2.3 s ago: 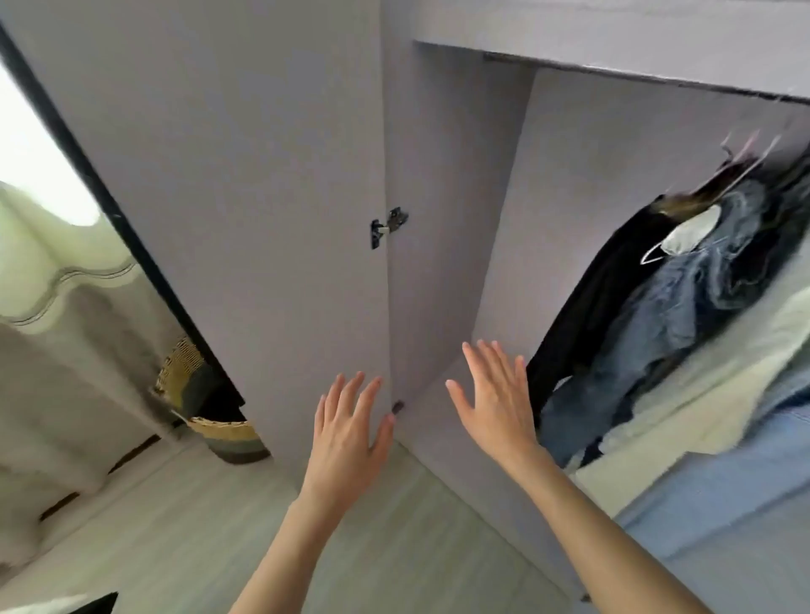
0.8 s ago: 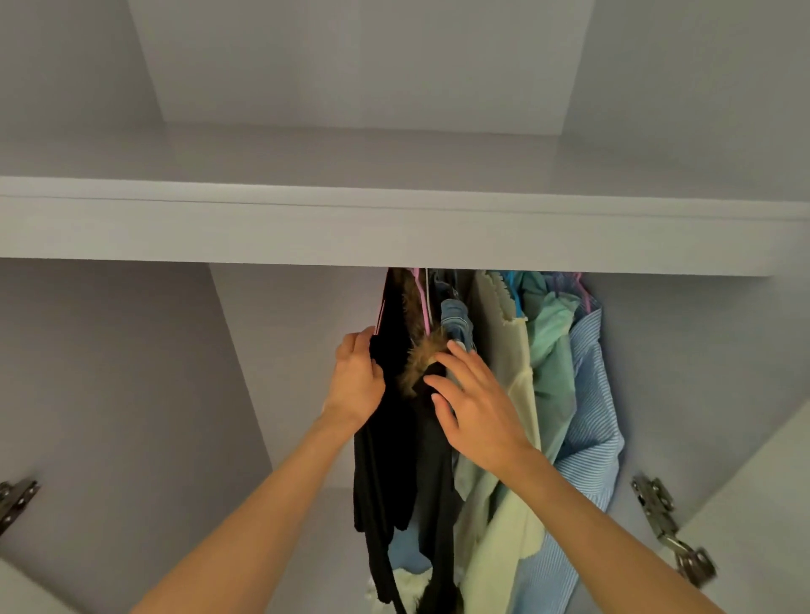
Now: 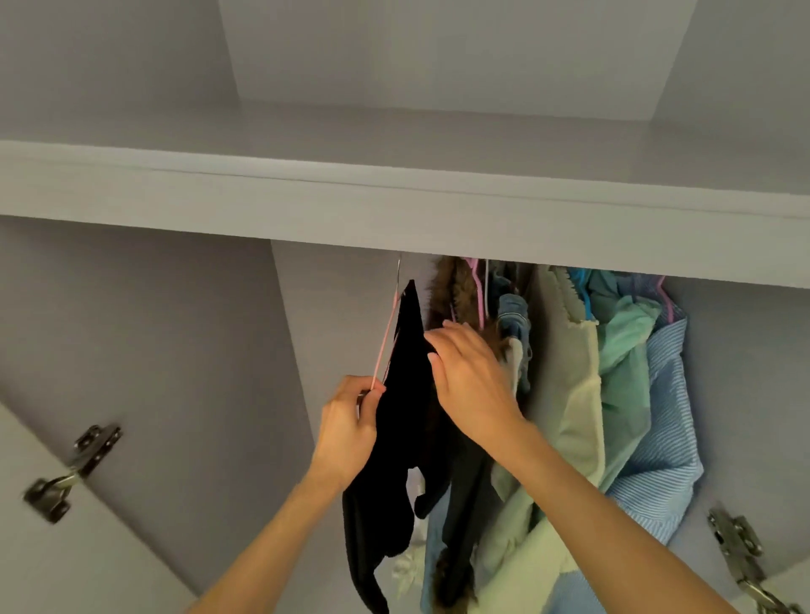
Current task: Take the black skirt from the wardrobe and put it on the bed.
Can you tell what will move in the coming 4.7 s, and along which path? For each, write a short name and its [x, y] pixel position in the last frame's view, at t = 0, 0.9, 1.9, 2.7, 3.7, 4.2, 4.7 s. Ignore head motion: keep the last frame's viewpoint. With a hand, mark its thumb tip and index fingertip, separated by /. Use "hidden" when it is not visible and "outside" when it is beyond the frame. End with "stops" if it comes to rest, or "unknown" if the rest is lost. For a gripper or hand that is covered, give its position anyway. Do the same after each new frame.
black long-sleeved dress (skirt) on pink hanger: [390, 443] outside hidden hidden hidden hidden hidden
left hand: [373, 390]/[385, 389] outside unknown
right hand: [432, 350]/[428, 336] [206, 594]/outside unknown

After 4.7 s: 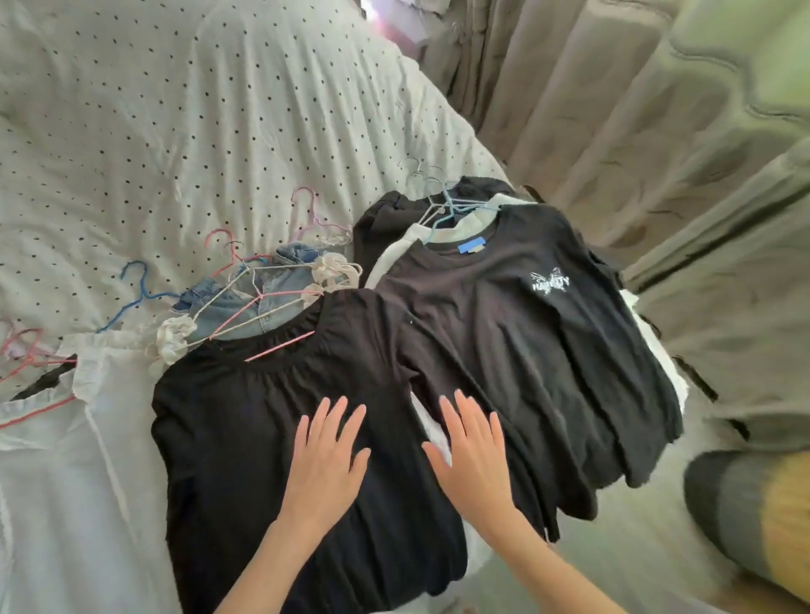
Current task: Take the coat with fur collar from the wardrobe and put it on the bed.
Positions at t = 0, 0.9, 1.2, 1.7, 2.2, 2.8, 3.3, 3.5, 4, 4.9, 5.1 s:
left hand: [364, 449]/[357, 413] outside outside outside unknown
right hand: [428, 442]/[445, 405] outside outside unknown

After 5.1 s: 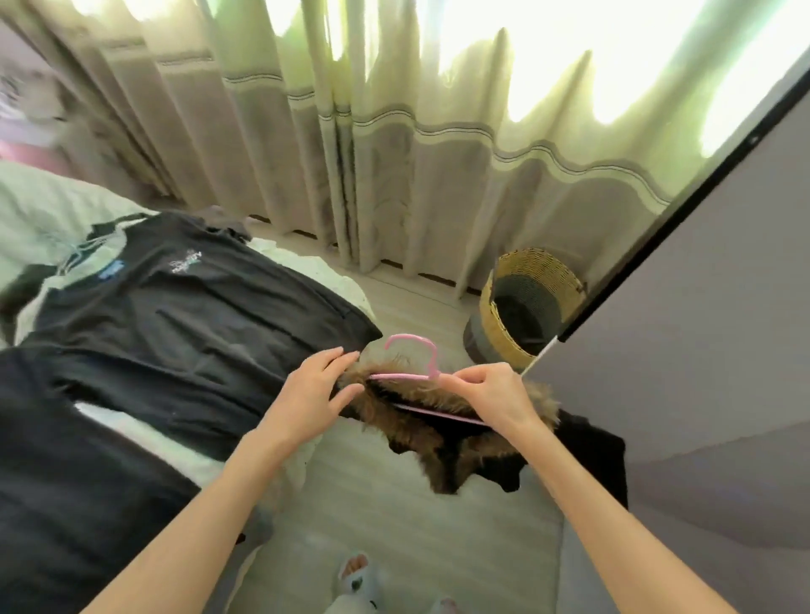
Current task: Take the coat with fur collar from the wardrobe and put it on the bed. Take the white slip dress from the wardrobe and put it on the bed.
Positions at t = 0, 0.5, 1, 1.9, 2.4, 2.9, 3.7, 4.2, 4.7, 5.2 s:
black coat with fur collar: [462, 437] [281, 391] [162, 544] outside outside outside outside outside hidden hidden
left hand: [358, 383]/[355, 346] [181, 390]/[177, 396] outside unknown
right hand: [432, 376]/[436, 383] [255, 326]/[249, 330] [48, 439]/[45, 410] outside outside outside outside outside [262, 588]/[311, 528] [620, 583]/[695, 567]

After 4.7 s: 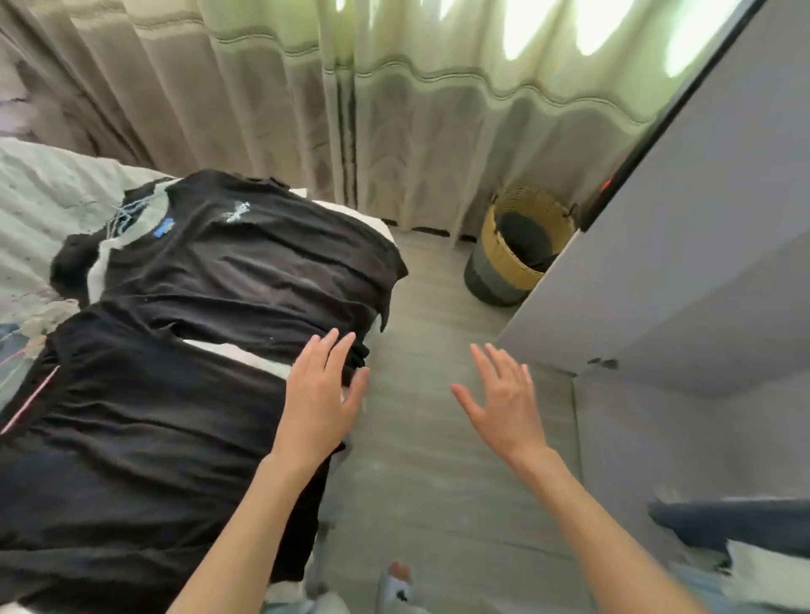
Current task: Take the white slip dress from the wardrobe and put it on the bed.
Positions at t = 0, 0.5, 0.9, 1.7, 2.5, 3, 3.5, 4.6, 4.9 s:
white slip dress: hidden outside outside outside outside outside outside [635, 302] [543, 275]
left hand: [364, 371]/[348, 344] [616, 282]/[610, 255] outside/[808, 279] outside outside outside outside [723, 88]/[688, 117] [603, 54]/[578, 89]
right hand: [454, 383]/[473, 344] [701, 314]/[739, 305] outside outside outside outside outside outside [706, 54]/[696, 66]

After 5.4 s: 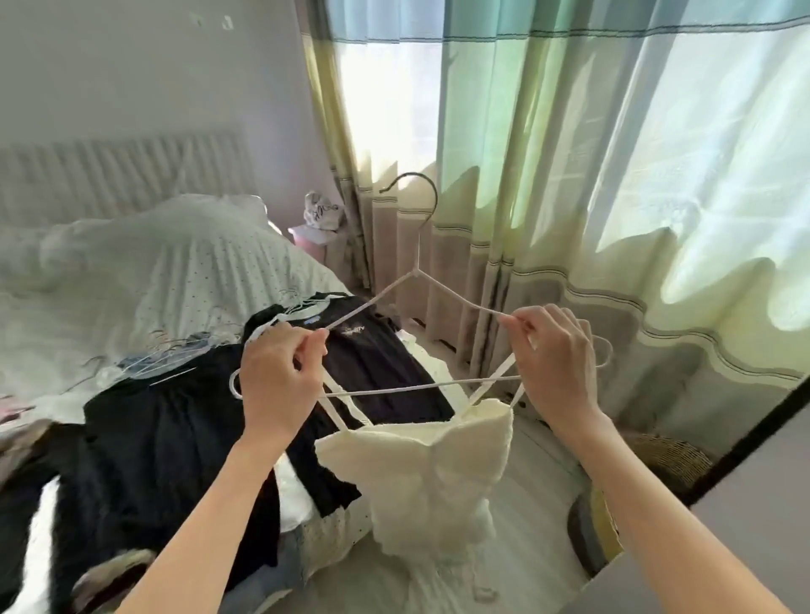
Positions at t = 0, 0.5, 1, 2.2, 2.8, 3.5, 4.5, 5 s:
white slip dress: [424, 494] [262, 522] [181, 474] [147, 326] [180, 373] [190, 385] [198, 400] [194, 409]
left hand: [321, 327]/[323, 355] [75, 312]/[96, 352] outside [2, 219]/[15, 240] [108, 329]/[110, 343] [128, 361]/[131, 367] [182, 432]/[182, 439] [185, 465]/[182, 477]
right hand: [505, 317]/[511, 328] [321, 384]/[367, 329] [232, 391]/[242, 410] [150, 253]/[153, 262] [210, 325]/[216, 325] [221, 338]/[218, 339] [232, 393]/[246, 390] [229, 446]/[230, 445]

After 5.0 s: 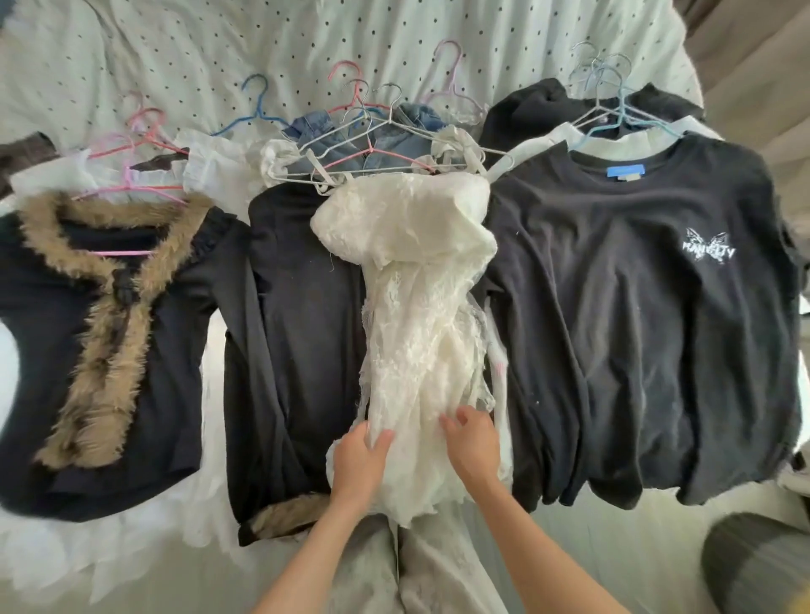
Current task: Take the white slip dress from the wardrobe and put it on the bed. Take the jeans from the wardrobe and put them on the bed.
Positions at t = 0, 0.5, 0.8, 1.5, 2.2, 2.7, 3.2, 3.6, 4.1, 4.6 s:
white slip dress: [415, 342] [397, 409] [402, 396] [465, 499] hidden hidden hidden hidden hidden hidden
left hand: [389, 428]/[383, 445] [375, 372]/[348, 406] [380, 381]/[357, 396] outside/[649, 572] outside unknown
right hand: [448, 413]/[457, 433] [491, 376]/[484, 397] [475, 374]/[475, 365] outside unknown

